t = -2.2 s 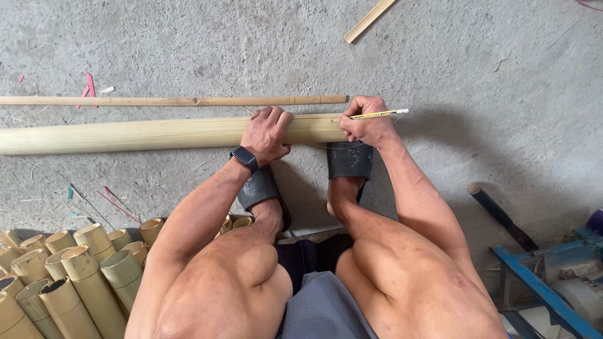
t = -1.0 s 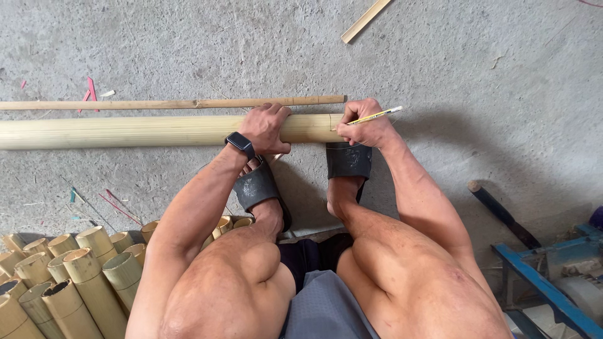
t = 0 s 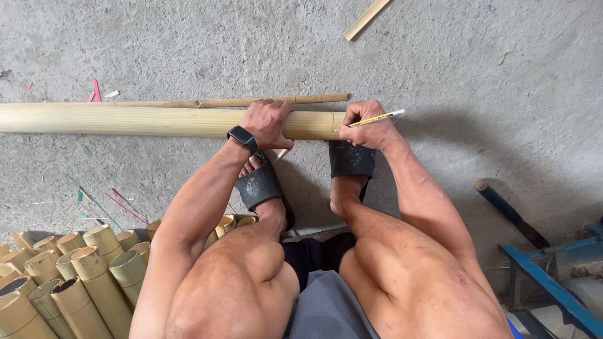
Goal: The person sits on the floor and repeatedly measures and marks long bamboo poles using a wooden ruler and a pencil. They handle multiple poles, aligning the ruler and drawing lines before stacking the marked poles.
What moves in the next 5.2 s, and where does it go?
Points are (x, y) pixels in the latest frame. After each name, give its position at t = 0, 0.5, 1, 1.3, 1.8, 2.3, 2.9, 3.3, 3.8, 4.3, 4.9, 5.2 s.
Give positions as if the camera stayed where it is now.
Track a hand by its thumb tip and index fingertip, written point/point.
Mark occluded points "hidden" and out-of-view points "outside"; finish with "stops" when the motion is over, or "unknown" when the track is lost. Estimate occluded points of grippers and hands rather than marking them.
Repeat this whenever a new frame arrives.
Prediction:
yellow pencil: (376, 119) (374, 122) (373, 123) (377, 120) (377, 119) (376, 121) (352, 138) (279, 122) (303, 131) (310, 132) (332, 129) (360, 88)
greenish bamboo pole: (174, 121) (175, 121) (175, 123) (176, 121) (176, 122) (177, 122) (120, 164) (17, 296) outside outside (102, 295) (77, 299)
left hand: (288, 140)/(287, 111) (291, 141)/(288, 110) (290, 140)/(287, 109) (293, 144)/(289, 104) (292, 144)/(290, 104) (290, 139)/(287, 112) (272, 152)/(271, 122) (117, 208)/(101, 181) (109, 317)/(61, 324) (150, 310)/(118, 313) (134, 290)/(74, 292) (126, 215)/(66, 196)
right hand: (341, 128)/(351, 129) (340, 128)/(349, 130) (339, 130)/(348, 131) (340, 120)/(347, 122) (339, 120)/(346, 122) (341, 128)/(348, 130) (325, 103)/(328, 101) (235, 98)/(236, 98) (258, 126)/(265, 124) (265, 130)/(267, 127) (292, 121)/(291, 114) (333, 76)/(319, 67)

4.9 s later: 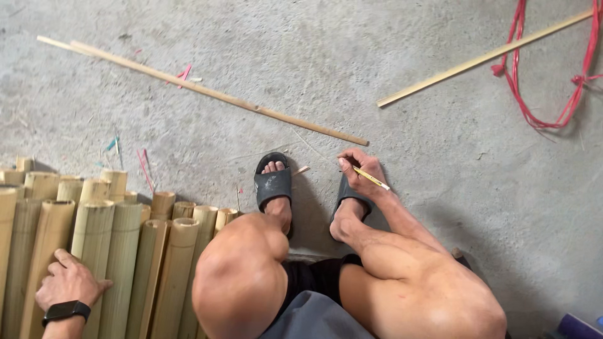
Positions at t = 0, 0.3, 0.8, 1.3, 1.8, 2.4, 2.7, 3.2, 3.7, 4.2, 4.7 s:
yellow pencil: (368, 175) (394, 154) outside outside (454, 71) (532, 77) (579, 80) (516, 71) (425, 90) (373, 134) (336, 147)
flat wooden ruler strip: (221, 96) (221, 96) (221, 96) (221, 96) (221, 96) (221, 96) (221, 96) (221, 96) (221, 96) (221, 96) (235, 112)
greenish bamboo pole: (91, 264) (87, 247) hidden hidden hidden hidden hidden hidden hidden hidden hidden
pale cracked bamboo pole: hidden hidden hidden hidden hidden outside outside outside (319, 98) (381, 97) (424, 181)
left hand: (110, 280)/(57, 256) (168, 193)/(139, 157) (335, 56)/(338, 31) (323, 96)/(330, 63) (342, 82)/(341, 46) (582, 12)/outside (549, 14)/outside (379, 49)/(377, 12) (283, 156)/(270, 132) (286, 142)/(287, 119) (323, 185)/(331, 163)
right hand: (342, 160)/(342, 157) (379, 141)/(371, 134) outside outside (477, 62)/(488, 55) (597, 95)/(561, 111) (561, 68)/(544, 81) (498, 70)/(483, 85) (409, 91)/(400, 104) (388, 119)/(386, 120) (347, 165)/(350, 148)

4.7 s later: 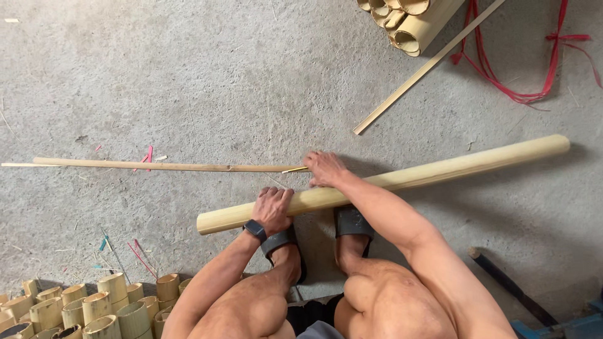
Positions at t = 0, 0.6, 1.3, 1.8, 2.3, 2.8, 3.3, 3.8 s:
yellow pencil: (296, 169) (326, 144) (390, 154) (391, 159) (382, 174) (376, 183) (313, 192) (389, 163)
flat wooden ruler strip: (188, 167) (205, 157) (333, 160) (361, 161) (365, 160) (364, 162) (271, 173) (207, 189)
pale cracked bamboo pole: (386, 183) (378, 177) (363, 170) (363, 171) (366, 171) (367, 172) (273, 183) (205, 198)
left hand: (290, 216)/(291, 192) (203, 202)/(200, 205) (182, 171)/(175, 168) (184, 171)/(179, 174) (187, 169)/(183, 174) (192, 167)/(169, 167) (287, 183)/(290, 167) (203, 204)/(210, 183)
right hand: (312, 183)/(310, 165) (351, 155)/(335, 141) (385, 167)/(387, 156) (391, 168)/(391, 158) (384, 182)/(382, 155) (384, 180)/(379, 155) (324, 183)/(314, 161) (369, 157)/(363, 170)

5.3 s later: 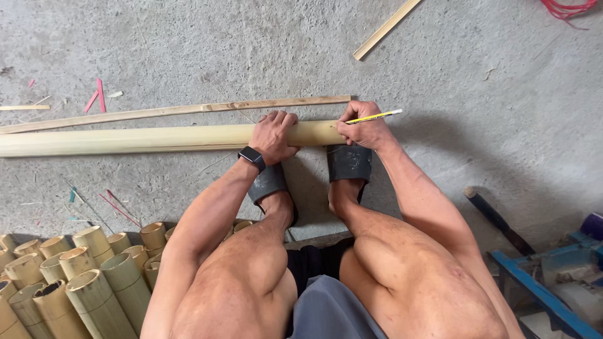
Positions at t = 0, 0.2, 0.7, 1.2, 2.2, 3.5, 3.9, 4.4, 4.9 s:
yellow pencil: (371, 117) (370, 116) (369, 113) (369, 113) (371, 116) (368, 118) (368, 119) (391, 118) (350, 126)
pale cracked bamboo pole: (174, 139) (174, 140) (173, 140) (174, 141) (177, 138) (181, 132) (178, 133) (139, 170) outside
left hand: (299, 148)/(296, 122) (299, 149)/(296, 121) (301, 149)/(295, 120) (306, 145)/(290, 122) (302, 148)/(291, 121) (304, 145)/(294, 123) (307, 140)/(295, 118) (285, 160)/(264, 128) (75, 287)/(20, 295)
right hand: (337, 125)/(345, 125) (337, 125)/(347, 125) (337, 128)/(346, 128) (337, 129)/(347, 130) (337, 128)/(345, 128) (339, 132)/(348, 133) (339, 128)/(347, 129) (339, 99)/(346, 101) (308, 118)/(316, 120)

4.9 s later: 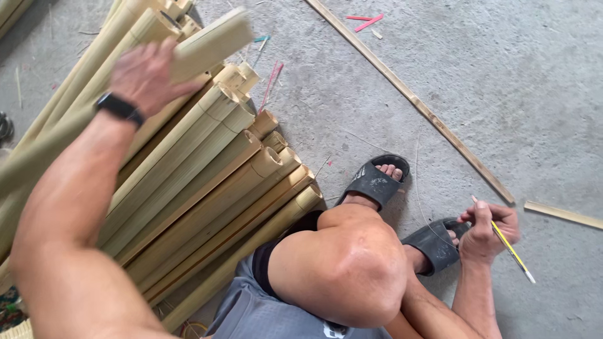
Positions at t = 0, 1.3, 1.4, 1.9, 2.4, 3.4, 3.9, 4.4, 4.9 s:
yellow pencil: (505, 241) outside outside (476, 228) (597, 263) (468, 176) (480, 227) (526, 276) (494, 246)
flat wooden ruler strip: (400, 88) (400, 88) (400, 88) (400, 88) (400, 88) (409, 110) (448, 174) (448, 204) (442, 199)
thick yellowish bamboo pole: hidden outside outside outside (553, 204) (434, 199) (426, 195) (453, 208) (446, 207)
right hand: (482, 202)/(482, 209) outside outside (484, 217)/(538, 221) (584, 250)/(566, 242) (484, 201)/(485, 193) (489, 245)/(487, 233) (510, 278)/(522, 268) (487, 247)/(495, 243)

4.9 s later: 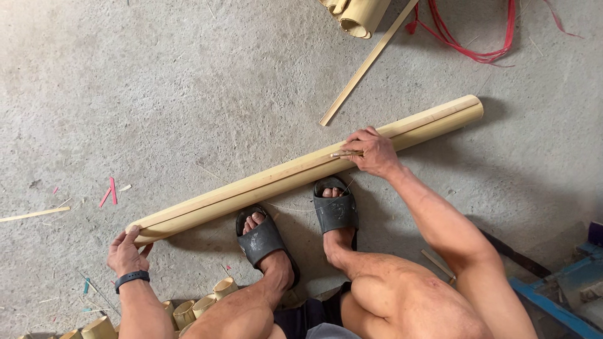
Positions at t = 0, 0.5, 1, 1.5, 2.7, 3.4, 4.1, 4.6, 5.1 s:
yellow pencil: (347, 153) (344, 153) (345, 148) (366, 142) (335, 151) (344, 155) (356, 152) (349, 176) (326, 168)
flat wooden ruler strip: (306, 165) (303, 165) (301, 161) (175, 211) (168, 219) (160, 216) (165, 169) stops
thick yellowish bamboo pole: (306, 171) (305, 171) (303, 168) (174, 211) (167, 215) (158, 214) (160, 205) (166, 217) (169, 225)
left hand: (135, 227)/(125, 230) (137, 227)/(120, 231) (301, 180)/(296, 149) (153, 228)/(154, 197) (159, 233)/(149, 201) (296, 207)/(305, 193) (280, 191)/(286, 167) (276, 202)/(278, 179) (271, 211)/(265, 181)
right hand: (345, 160)/(344, 151) (340, 160)/(341, 152) (340, 157)/(344, 148) (352, 134)/(334, 151) (306, 166)/(312, 166) (315, 152)/(316, 155) (340, 133)/(330, 135) (315, 175)/(317, 173) (299, 178)/(305, 178)

